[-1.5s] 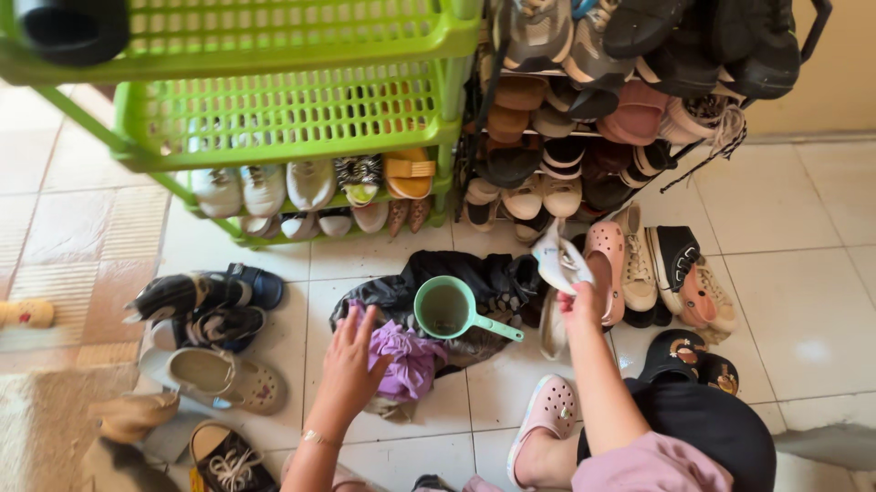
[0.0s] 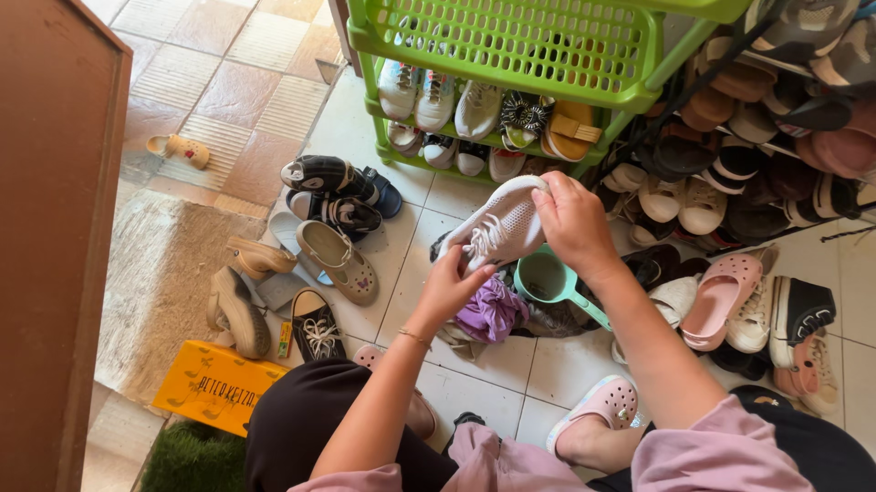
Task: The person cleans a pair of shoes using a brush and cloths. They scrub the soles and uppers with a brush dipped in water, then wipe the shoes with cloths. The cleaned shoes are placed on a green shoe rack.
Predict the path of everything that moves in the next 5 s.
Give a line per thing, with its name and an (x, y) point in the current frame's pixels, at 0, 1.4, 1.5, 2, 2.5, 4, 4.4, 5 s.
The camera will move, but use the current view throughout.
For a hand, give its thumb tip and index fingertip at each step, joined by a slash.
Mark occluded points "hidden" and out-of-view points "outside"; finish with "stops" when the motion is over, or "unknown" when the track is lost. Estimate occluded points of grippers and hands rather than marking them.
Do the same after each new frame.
white knit sneaker with teal-striped sole: (498, 228) (498, 263) (492, 266) (446, 276) (449, 265) (460, 266) stops
small dark scrub brush: hidden hidden hidden hidden (527, 294) (588, 246) (541, 275) (553, 290)
left hand: (492, 270)/(469, 261) (501, 277)/(485, 233) (494, 274)/(486, 249) (426, 259)/(441, 262) (431, 249)/(441, 254) (453, 251)/(447, 251) stops
right hand: (535, 189)/(538, 182) (511, 180)/(520, 193) (518, 178)/(509, 198) (512, 286)/(527, 279) (528, 282)/(528, 283) (587, 257)/(603, 239) (542, 277)/(552, 266) (557, 307)/(566, 278)

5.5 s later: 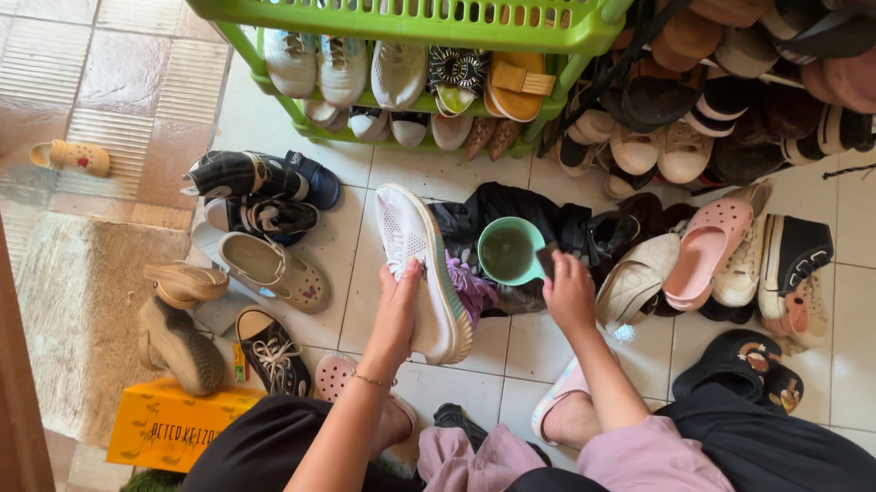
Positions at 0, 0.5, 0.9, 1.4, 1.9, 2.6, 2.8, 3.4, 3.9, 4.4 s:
white knit sneaker with teal-striped sole: (427, 272) (422, 267) (421, 259) (434, 263) (445, 302) (459, 312) (471, 313) (485, 329) (491, 324) (491, 310)
small dark scrub brush: (546, 260) (480, 301) (456, 272) (472, 311) (464, 341) (484, 303) (483, 219) (502, 227) (507, 226) (562, 294)
left hand: (408, 267)/(409, 261) (405, 257)/(408, 254) (413, 259)/(408, 253) (432, 265)/(426, 252) (434, 289)/(440, 281) (450, 302)/(450, 276) (466, 316)/(453, 282) (484, 332)/(472, 292) (488, 328)/(483, 293) (487, 307)/(483, 278)
right hand: (547, 283)/(557, 257) (487, 320)/(492, 277) (455, 281)/(457, 246) (474, 332)/(475, 292) (467, 361)/(463, 320) (482, 323)/(483, 281) (483, 239)/(483, 207) (502, 240)/(507, 205) (508, 241)/(512, 208) (559, 309)/(571, 274)

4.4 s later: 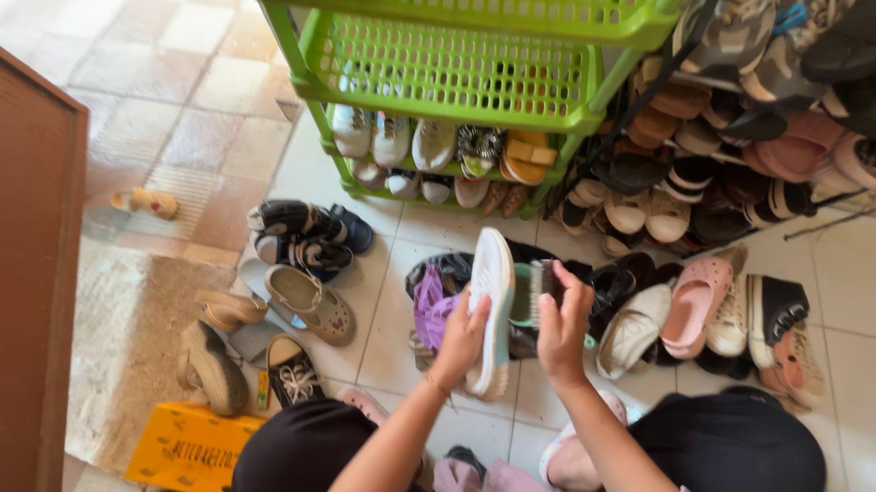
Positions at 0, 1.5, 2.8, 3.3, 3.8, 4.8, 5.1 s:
white knit sneaker with teal-striped sole: (491, 307) (508, 332) (485, 262) (468, 265) (466, 264) (458, 277) (468, 277)
small dark scrub brush: (545, 290) (516, 245) (555, 297) (515, 318) (505, 312) (490, 347) (497, 272)
left hand: (488, 303)/(486, 284) (506, 333)/(490, 298) (462, 274)/(488, 281) (467, 261)/(457, 250) (471, 264)/(462, 264) (454, 269)/(464, 274) (464, 275)/(476, 281)
right hand: (543, 302)/(551, 274) (520, 247)/(518, 232) (529, 309)/(569, 277) (513, 334)/(520, 293) (502, 334)/(515, 295) (489, 363)/(492, 321) (497, 286)/(502, 258)

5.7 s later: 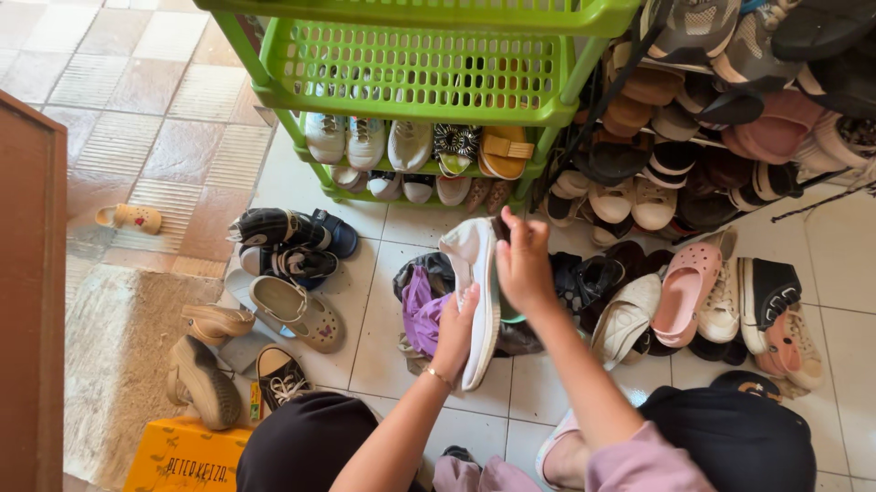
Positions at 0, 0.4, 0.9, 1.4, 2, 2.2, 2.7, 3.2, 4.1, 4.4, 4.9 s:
white knit sneaker with teal-striped sole: (478, 291) (471, 295) (469, 296) (470, 292) (479, 299) (484, 307) (491, 318) (493, 305) (474, 331) (478, 316) (476, 330)
small dark scrub brush: (501, 232) (494, 267) (492, 276) (489, 293) (514, 266) (523, 229) (524, 240) (548, 277) (494, 266) (520, 309) (494, 276)
left hand: (471, 286)/(483, 291) (467, 294)/(482, 308) (465, 289)/(481, 296) (463, 287)/(479, 289) (472, 295)/(474, 290) (477, 302)/(476, 295) (485, 312)/(480, 294) (484, 305)/(484, 277) (505, 321)/(491, 294) (482, 296)/(478, 279) (492, 322)/(491, 299)
right hand: (500, 246)/(504, 213) (499, 286)/(493, 252) (494, 292)/(490, 256) (495, 314)/(484, 279) (505, 276)/(515, 247) (519, 237)/(528, 211) (530, 242)/(524, 224) (525, 300)/(542, 248) (499, 271)/(493, 251) (513, 319)/(521, 283) (502, 271)/(497, 260)

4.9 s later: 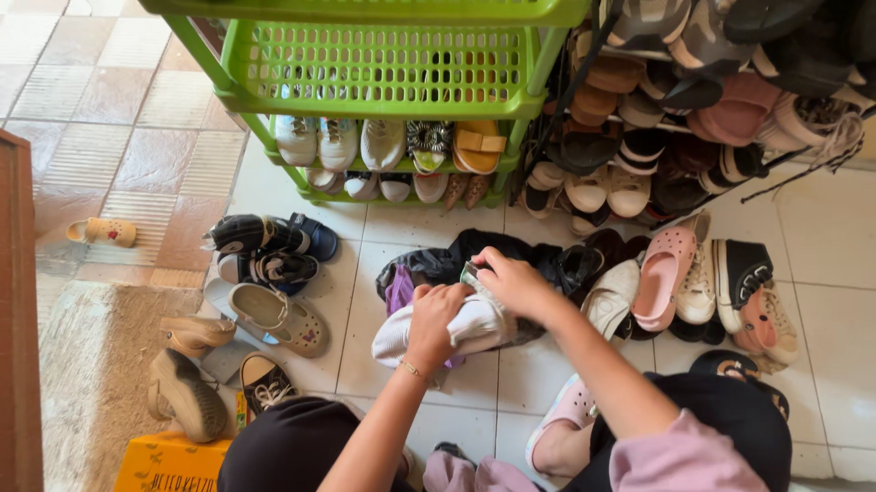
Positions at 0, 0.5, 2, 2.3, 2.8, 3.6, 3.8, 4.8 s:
white knit sneaker with teal-striped sole: (457, 328) (452, 317) (402, 295) (372, 300) (345, 305) (338, 289) (346, 289) (383, 314)
small dark scrub brush: (472, 273) (491, 279) hidden hidden (491, 283) hidden hidden hidden
purple cloth: (400, 291) (400, 291) (400, 291) (400, 291) (366, 272) (333, 328) (362, 335) (402, 338)
left hand: (473, 320)/(471, 297) (475, 308)/(465, 293) (386, 279)/(387, 265) (360, 284)/(352, 269) (323, 309)/(320, 282) (323, 297)/(306, 308) (334, 301)/(315, 308) (321, 303)/(335, 253)
right hand: (481, 269)/(476, 258) (494, 289)/(492, 266) (493, 309)/(496, 297) (494, 304)/(493, 302) (432, 330)/(424, 317) (452, 324)/(457, 313) (462, 269)/(463, 266) (482, 257)/(464, 245)

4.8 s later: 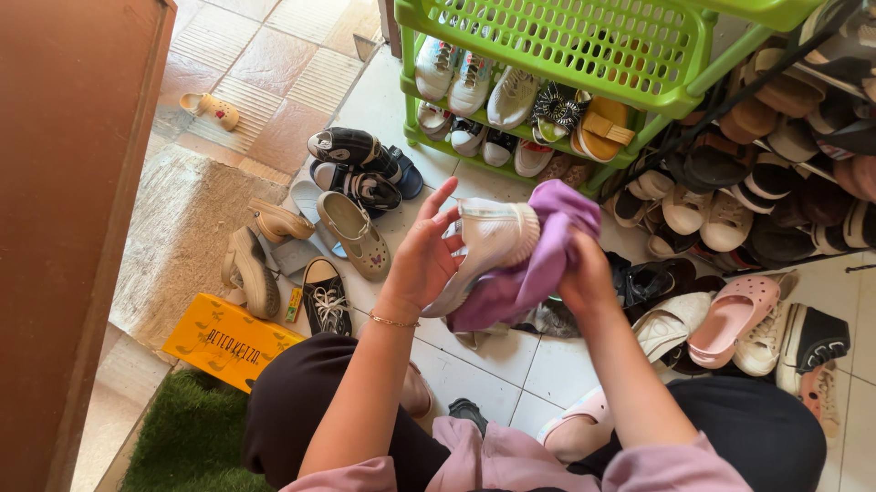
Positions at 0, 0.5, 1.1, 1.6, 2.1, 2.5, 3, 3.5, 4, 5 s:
white knit sneaker with teal-striped sole: (486, 246) (438, 259) hidden hidden (385, 191) (438, 210) (465, 242) (485, 244) (482, 257) (539, 158)
purple cloth: (541, 257) (511, 240) (478, 226) (474, 219) (475, 199) (481, 205) (494, 219) (500, 202) (519, 266) (495, 239)
left hand: (438, 215)/(452, 177) (477, 219)/(490, 198) (432, 189)/(457, 185) (334, 204)/(376, 167) (327, 196)/(349, 168) (407, 192)/(405, 170) (438, 212)/(440, 178) (467, 220)/(476, 198) (480, 234)/(485, 212) (488, 248)/(490, 246)
right hand: (576, 227)/(558, 212) (524, 231)/(522, 197) (504, 316)/(512, 280) (588, 222)/(564, 209) (528, 152)/(517, 140) (497, 193)/(501, 158) (522, 192)/(509, 191) (510, 214)/(501, 218) (532, 193)/(520, 203) (589, 202)/(563, 179)

